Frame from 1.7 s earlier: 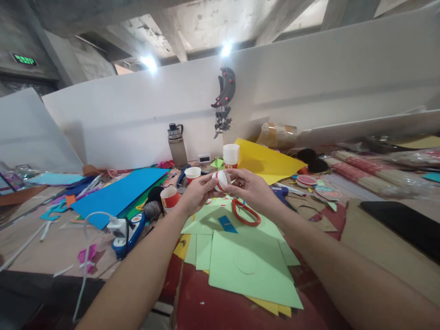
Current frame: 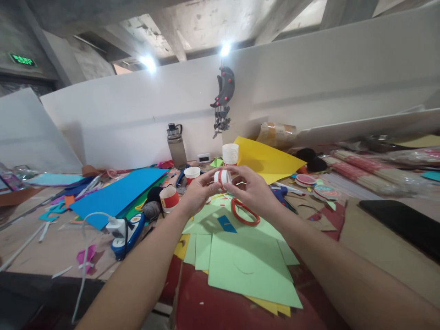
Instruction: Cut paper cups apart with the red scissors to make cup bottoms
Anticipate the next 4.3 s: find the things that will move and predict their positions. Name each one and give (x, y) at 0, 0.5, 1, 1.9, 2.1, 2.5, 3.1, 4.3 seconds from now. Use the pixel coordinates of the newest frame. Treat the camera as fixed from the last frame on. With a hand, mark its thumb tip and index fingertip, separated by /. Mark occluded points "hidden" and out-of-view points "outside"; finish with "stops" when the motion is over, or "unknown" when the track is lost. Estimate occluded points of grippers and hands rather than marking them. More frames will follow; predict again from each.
paper cup bottom with red trim: (219, 178) (219, 178) (220, 179) (221, 176) (221, 176) (221, 178) (221, 178) (207, 175)
white paper cup bottom: (225, 178) (227, 178) (228, 179) (229, 179) (229, 180) (229, 180) (228, 181) (218, 224)
left hand: (223, 183)/(225, 166) (224, 184)/(225, 166) (224, 186)/(222, 165) (225, 182)/(223, 164) (225, 183)/(223, 165) (226, 182)/(224, 165) (224, 181)/(225, 167) (199, 167)/(210, 169)
right hand: (225, 184)/(223, 170) (225, 185)/(222, 170) (225, 185)/(221, 171) (228, 188)/(225, 172) (227, 189)/(225, 173) (227, 190)/(224, 171) (228, 190)/(224, 172) (213, 225)/(216, 216)

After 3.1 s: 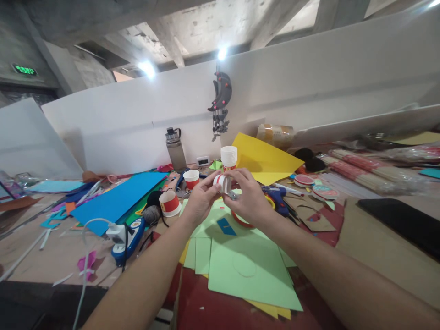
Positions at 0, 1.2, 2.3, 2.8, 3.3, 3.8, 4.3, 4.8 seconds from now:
red and yellow handled scissors: (239, 218) (239, 218) (241, 175) (233, 184) (226, 195) (225, 200) (224, 201) (227, 195)
paper cup bottom with red trim: (219, 182) (205, 178) (191, 172) (199, 177) (194, 174) (193, 174) (194, 174) (190, 178)
white paper cup bottom: (225, 184) (217, 228) stops
left hand: (222, 184)/(223, 170) (198, 171)/(208, 172) (185, 168)/(194, 164) (194, 171)/(200, 170) (190, 170)/(194, 167) (193, 174)/(195, 167) (193, 175)/(197, 167) (186, 170)/(192, 169)
right hand: (227, 193)/(222, 176) (213, 229)/(215, 219) (239, 181)/(240, 163) (227, 193)/(226, 188) (218, 201)/(228, 205) (216, 205)/(225, 213) (214, 207)/(225, 212) (219, 200)/(223, 206)

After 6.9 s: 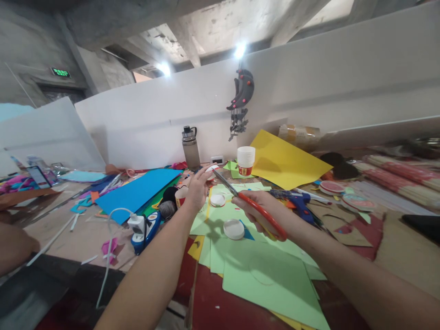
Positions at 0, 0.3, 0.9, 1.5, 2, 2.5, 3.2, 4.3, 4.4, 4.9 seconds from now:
red and yellow handled scissors: (242, 198) (241, 197) (241, 199) (243, 195) (244, 196) (244, 196) (244, 196) (246, 207) (248, 209) (254, 214)
paper cup bottom with red trim: (212, 171) (212, 170) (211, 170) (208, 168) (209, 168) (209, 169) (209, 169) (224, 185) (227, 188) (235, 192)
left hand: (213, 170)/(216, 165) (214, 170)/(217, 166) (213, 171)/(216, 164) (207, 170)/(209, 164) (210, 170)/(212, 166) (211, 171)/(214, 166) (210, 170)/(213, 166) (228, 180)/(230, 181) (233, 183)/(234, 185) (244, 191)/(241, 195)
right hand: (230, 200)/(238, 208) (232, 199)/(235, 208) (231, 204)/(233, 205) (232, 199)/(240, 209) (233, 195)/(242, 209) (233, 194)/(243, 208) (233, 194)/(243, 207) (248, 208)/(252, 206) (246, 199)/(249, 200) (243, 189)/(240, 193)

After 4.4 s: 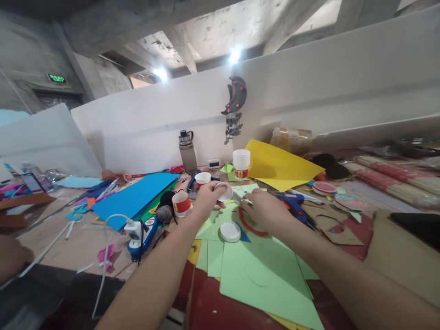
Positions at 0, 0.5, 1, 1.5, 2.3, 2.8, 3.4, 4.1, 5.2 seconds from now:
red and yellow handled scissors: (245, 212) (250, 217) (250, 217) (250, 217) (245, 197) (235, 197) stops
paper cup bottom with red trim: (223, 192) (231, 196) (232, 199) (229, 201) (203, 182) (199, 182) (199, 183) (201, 183) (199, 186)
left hand: (228, 186)/(230, 188) (239, 194)/(236, 199) (240, 197)/(238, 199) (238, 193)/(235, 197) (206, 177)/(207, 177) (202, 175)/(201, 176) (202, 175)/(201, 176) (207, 176)/(204, 177) (204, 180)/(202, 183)
right hand: (242, 202)/(245, 203) (239, 192)/(236, 196) (239, 191)/(241, 196) (238, 189)/(241, 194) (249, 203)/(242, 188) (239, 203)/(230, 186) (241, 205)/(232, 190) (245, 205)/(233, 187) (247, 205)/(234, 187)

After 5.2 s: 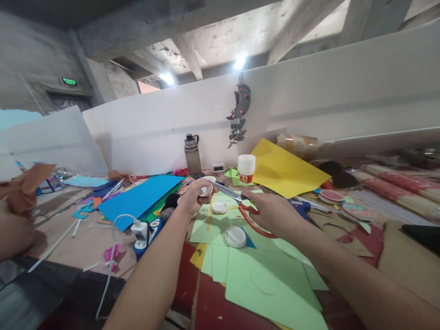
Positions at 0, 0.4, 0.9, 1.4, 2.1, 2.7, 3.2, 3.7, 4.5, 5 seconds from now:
red and yellow handled scissors: (242, 201) (243, 200) (246, 192) (242, 198) (243, 199) (244, 202) (244, 201) (248, 195) (242, 204) (242, 204)
paper cup bottom with red trim: (206, 189) (205, 186) (210, 182) (205, 183) (207, 184) (208, 185) (208, 185) (206, 179) (206, 174) (207, 175)
left hand: (211, 183)/(209, 186) (210, 180)/(211, 180) (214, 178)/(213, 174) (208, 177)/(207, 177) (210, 176)/(210, 177) (213, 178)/(213, 179) (211, 178)/(212, 180) (209, 174)/(209, 172) (209, 175)/(211, 169) (211, 176)/(214, 170)
right hand: (253, 210)/(240, 192) (254, 207)/(241, 190) (246, 198)/(243, 184) (246, 205)/(240, 187) (248, 206)/(240, 188) (250, 207)/(240, 191) (250, 207)/(241, 190) (249, 201)/(245, 189) (235, 211)/(243, 216) (235, 206)/(242, 216)

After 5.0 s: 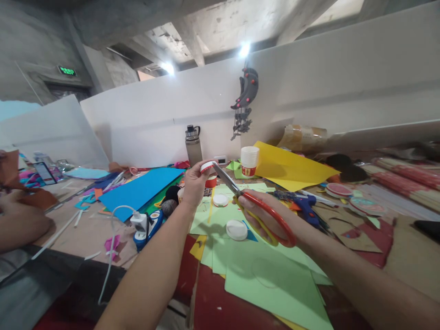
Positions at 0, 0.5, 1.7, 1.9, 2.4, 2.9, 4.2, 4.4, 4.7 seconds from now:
paper cup bottom with red trim: (208, 167) (208, 167) (208, 168) (202, 169) (207, 172) (208, 173) stops
left hand: (212, 167)/(214, 161) (212, 167)/(214, 162) (211, 167)/(213, 162) (205, 164)/(207, 163) (211, 168)/(211, 167) (214, 169)/(214, 169) (216, 171)/(215, 173) stops
right hand: (237, 198)/(243, 209) (237, 197)/(245, 210) (235, 200)/(245, 211) (239, 201)/(237, 193) (250, 197)/(244, 182) stops

